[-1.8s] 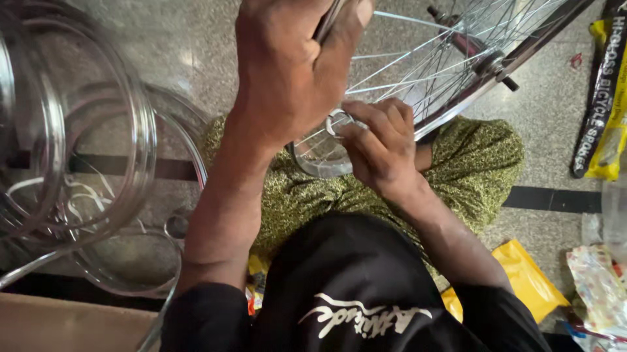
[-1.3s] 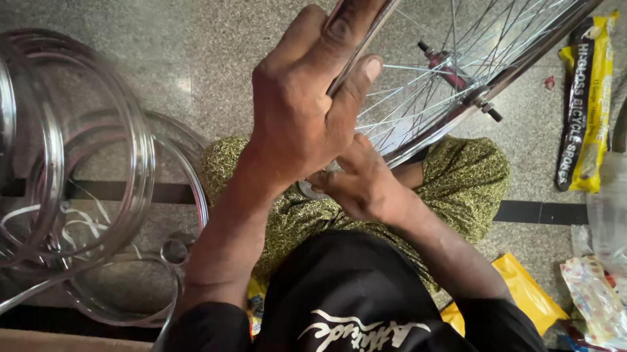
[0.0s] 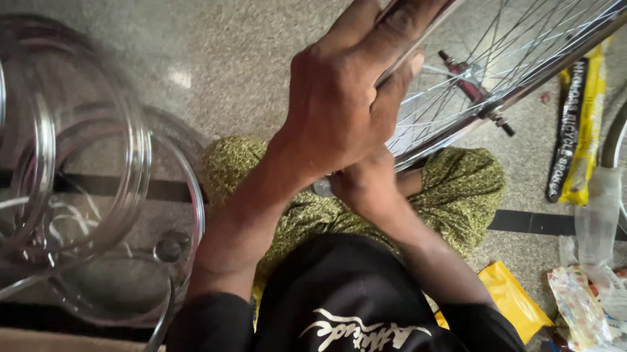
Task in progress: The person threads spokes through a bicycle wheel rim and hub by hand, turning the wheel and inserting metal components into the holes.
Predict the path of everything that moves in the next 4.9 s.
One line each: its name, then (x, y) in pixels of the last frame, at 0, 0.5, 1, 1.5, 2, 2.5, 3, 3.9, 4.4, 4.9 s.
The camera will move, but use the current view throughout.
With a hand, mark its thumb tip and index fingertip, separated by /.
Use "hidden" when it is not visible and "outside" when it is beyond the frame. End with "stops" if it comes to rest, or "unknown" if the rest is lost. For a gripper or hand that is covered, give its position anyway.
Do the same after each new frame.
spoked chrome bicycle wheel: (470, 88) (478, 93) (476, 87) (484, 93) (483, 87) (489, 84) (496, 86) (491, 82) (479, 80) (481, 79)
round metal spoke wrench: hidden (329, 170) (336, 157) (348, 148) (330, 156) (324, 148) (323, 156) (326, 153) (317, 157) (331, 162)
left hand: (406, 59)/outside (397, 56)/outside (390, 36)/outside (378, 48)/outside (381, 54)/outside (365, 49)/outside (369, 58)/(374, 0) (357, 66)/(353, 15) (355, 55)/outside (363, 81)/(357, 28)
right hand: (331, 165)/(326, 149) (335, 170)/(326, 154) (331, 165)/(338, 148) (331, 160)/(344, 149) (324, 167)/(332, 155) (325, 158)/(328, 134) (325, 141)/(323, 137) (325, 165)/(335, 151) (324, 166)/(323, 161) (335, 167)/(336, 158)

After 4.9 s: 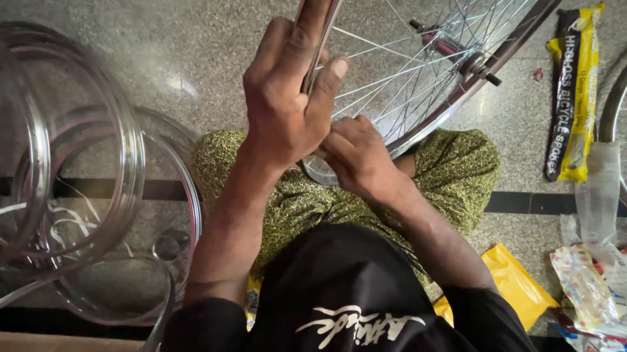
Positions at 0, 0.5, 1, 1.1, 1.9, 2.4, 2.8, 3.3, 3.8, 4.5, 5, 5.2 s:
spoked chrome bicycle wheel: (451, 49) (454, 50) (462, 54) (460, 52) (463, 57) (469, 52) (462, 46) (463, 55) (481, 75) (497, 113) (476, 130) (479, 130)
round metal spoke wrench: (318, 150) (332, 154) (330, 152) (333, 148) hidden hidden (317, 141) (335, 147) (342, 164) (362, 180) (365, 189) (363, 191)
left hand: (335, 62)/(315, 5) (344, 55)/outside (345, 52)/outside (343, 51)/(331, 2) (347, 56)/(339, 7) (339, 93)/(310, 31) (330, 45)/outside (357, 72)/(333, 22) (363, 89)/(350, 34) (371, 109)/(359, 64) (360, 114)/(355, 79) (357, 115)/(348, 76)
right hand: (322, 154)/(322, 145) (324, 167)/(323, 143) (326, 169)/(319, 140) (321, 158)/(324, 150) (327, 146)/(323, 139) (325, 143)/(326, 129) (318, 151)/(322, 125) (328, 160)/(327, 154) (343, 172)/(344, 154) (367, 186)/(368, 164) (374, 205)/(360, 177) (366, 199)/(357, 180)

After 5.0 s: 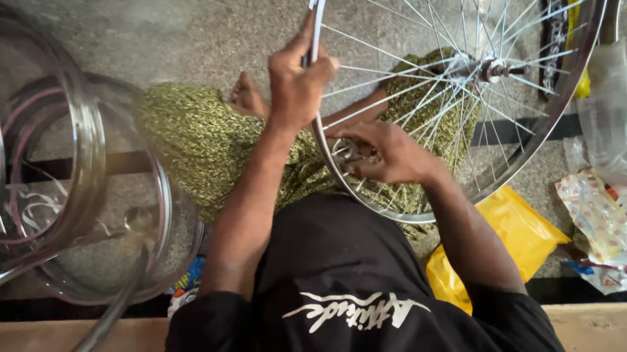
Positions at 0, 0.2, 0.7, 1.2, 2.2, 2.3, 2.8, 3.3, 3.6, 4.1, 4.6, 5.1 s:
spoked chrome bicycle wheel: (474, 68) (479, 68) (483, 68) (484, 60) (477, 62) (482, 58) (478, 55) (479, 57) (477, 59) stops
round metal spoke wrench: (345, 153) (342, 155) (344, 155) (350, 158) (349, 152) (348, 152) (349, 150) (339, 145) (344, 155) (347, 154) (352, 129) (338, 139)
left hand: (333, 61)/(323, 13) (330, 61)/(313, 9) (333, 67)/(314, 17) (336, 69)/(314, 18) (328, 48)/outside (329, 50)/outside (326, 44)/outside (323, 43)/outside (325, 45)/outside (329, 51)/outside (325, 53)/(306, 3) (322, 59)/(302, 12)
right hand: (356, 170)/(339, 138) (346, 164)/(335, 143) (355, 173)/(338, 146) (356, 167)/(351, 146) (357, 156)/(348, 139) (360, 166)/(348, 139) (353, 155)/(356, 138) (345, 153)/(336, 134) (351, 160)/(350, 141) (356, 160)/(349, 132) (356, 143)/(354, 130) (345, 143)/(335, 124)

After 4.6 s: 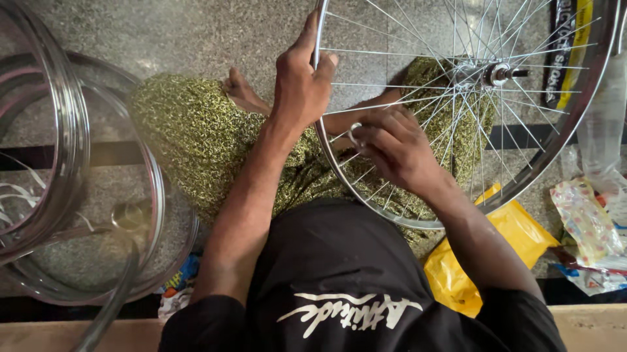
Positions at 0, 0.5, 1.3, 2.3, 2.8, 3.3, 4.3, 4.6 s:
spoked chrome bicycle wheel: (480, 74) (478, 71) (483, 74) (483, 74) (477, 78) (490, 64) (506, 69) (505, 70)
round metal spoke wrench: (358, 135) (341, 144) (342, 147) (348, 150) (345, 140) (355, 160) (363, 147) (359, 153)
left hand: (330, 58)/(313, 8) (327, 64)/(308, 17) (324, 73)/(304, 31) (333, 76)/(314, 34) (332, 84)/(310, 43) (340, 63)/(326, 8) (355, 61)/(343, 6) (354, 62)/(342, 7)
right hand: (361, 150)/(359, 136) (349, 149)/(340, 129) (346, 164)/(346, 155) (343, 162)/(356, 160) (345, 137)/(346, 130) (361, 175)/(355, 142) (366, 167)/(365, 151) (358, 156)/(360, 139)

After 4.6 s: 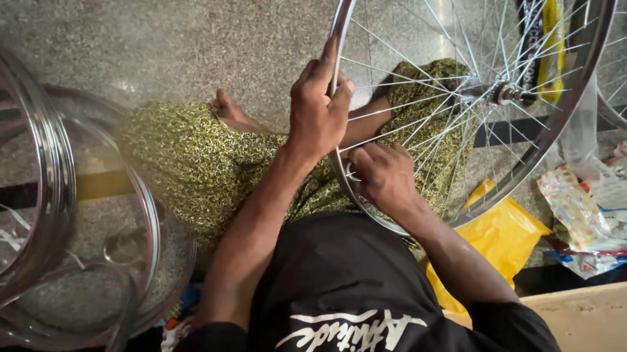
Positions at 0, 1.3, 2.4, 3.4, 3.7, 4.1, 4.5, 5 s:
round metal spoke wrench: (352, 171) (359, 165) (347, 164) (344, 164) (335, 163) (357, 156) (341, 153) (349, 167)
left hand: (344, 86)/(330, 35) (343, 83)/(330, 31) (334, 76)/(316, 35) (331, 81)/(314, 36) (329, 83)/(310, 40) (334, 86)/(314, 41) (333, 84)/(313, 41) (338, 76)/(320, 27)
right hand: (352, 174)/(353, 158) (355, 181)/(369, 170) (351, 179)/(354, 171) (346, 180)/(353, 174) (344, 166)/(342, 161) (359, 156)/(360, 147) (347, 163)/(343, 151) (357, 176)/(353, 155)

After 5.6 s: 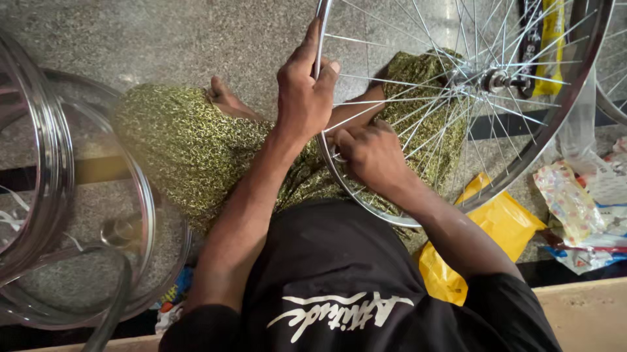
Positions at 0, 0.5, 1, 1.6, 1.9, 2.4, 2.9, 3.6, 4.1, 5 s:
spoked chrome bicycle wheel: (477, 80) (480, 83) (481, 82) (479, 83) (483, 80) (483, 86) (482, 81) (475, 76) (503, 100) (482, 86)
round metal spoke wrench: (337, 153) (343, 156) (346, 155) (348, 155) (349, 156) (344, 161) (351, 125) (330, 148) (352, 171) (336, 159)
left hand: (332, 67)/(314, 21) (340, 69)/(322, 19) (341, 69)/(322, 21) (343, 69)/(323, 15) (344, 68)/(324, 15) (340, 77)/(323, 28) (329, 76)/(311, 28) (319, 48)/(305, 4) (333, 72)/(320, 25) (332, 50)/(312, 7)
right hand: (346, 151)/(341, 141) (354, 159)/(347, 147) (358, 162)/(351, 146) (360, 175)/(345, 143) (356, 165)/(346, 139) (352, 157)/(348, 147) (360, 133)/(351, 119) (343, 147)/(340, 141) (355, 180)/(348, 163) (344, 159)/(343, 146)

